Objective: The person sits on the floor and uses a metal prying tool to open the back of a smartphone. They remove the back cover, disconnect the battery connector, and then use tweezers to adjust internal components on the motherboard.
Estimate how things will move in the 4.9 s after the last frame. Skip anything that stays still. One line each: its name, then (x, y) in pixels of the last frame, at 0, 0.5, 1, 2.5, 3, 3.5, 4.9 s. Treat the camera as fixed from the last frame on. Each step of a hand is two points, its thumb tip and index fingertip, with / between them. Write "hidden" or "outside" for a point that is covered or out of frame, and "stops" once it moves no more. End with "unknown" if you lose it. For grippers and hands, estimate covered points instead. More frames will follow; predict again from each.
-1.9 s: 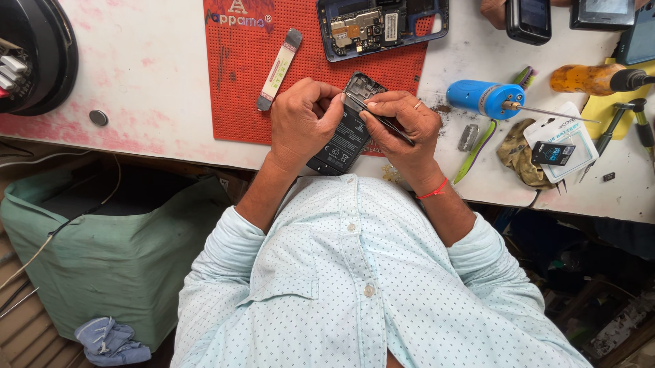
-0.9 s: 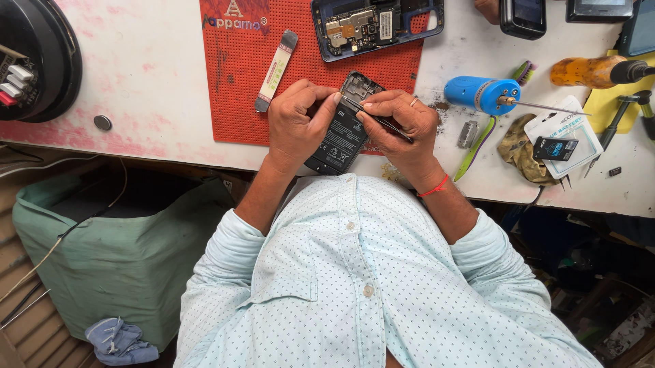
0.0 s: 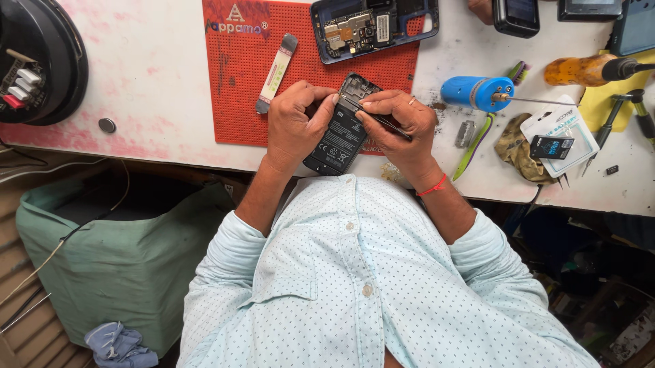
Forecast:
black metal tweezers: (385, 123) (385, 123) (386, 120) (386, 119) (388, 117) (417, 148) (424, 123)
left hand: (334, 96)/(335, 93) (337, 108)/(327, 100) (339, 108)/(328, 103) (341, 107)/(330, 101) (342, 106)/(330, 100) (331, 113)/(323, 110) (352, 31)/(353, 18)
right hand: (359, 116)/(366, 109) (361, 116)/(366, 108) (361, 114)/(367, 107) (361, 115)/(367, 106) (363, 113)/(368, 105) (404, 143)/(416, 140) (404, 152)/(412, 149)

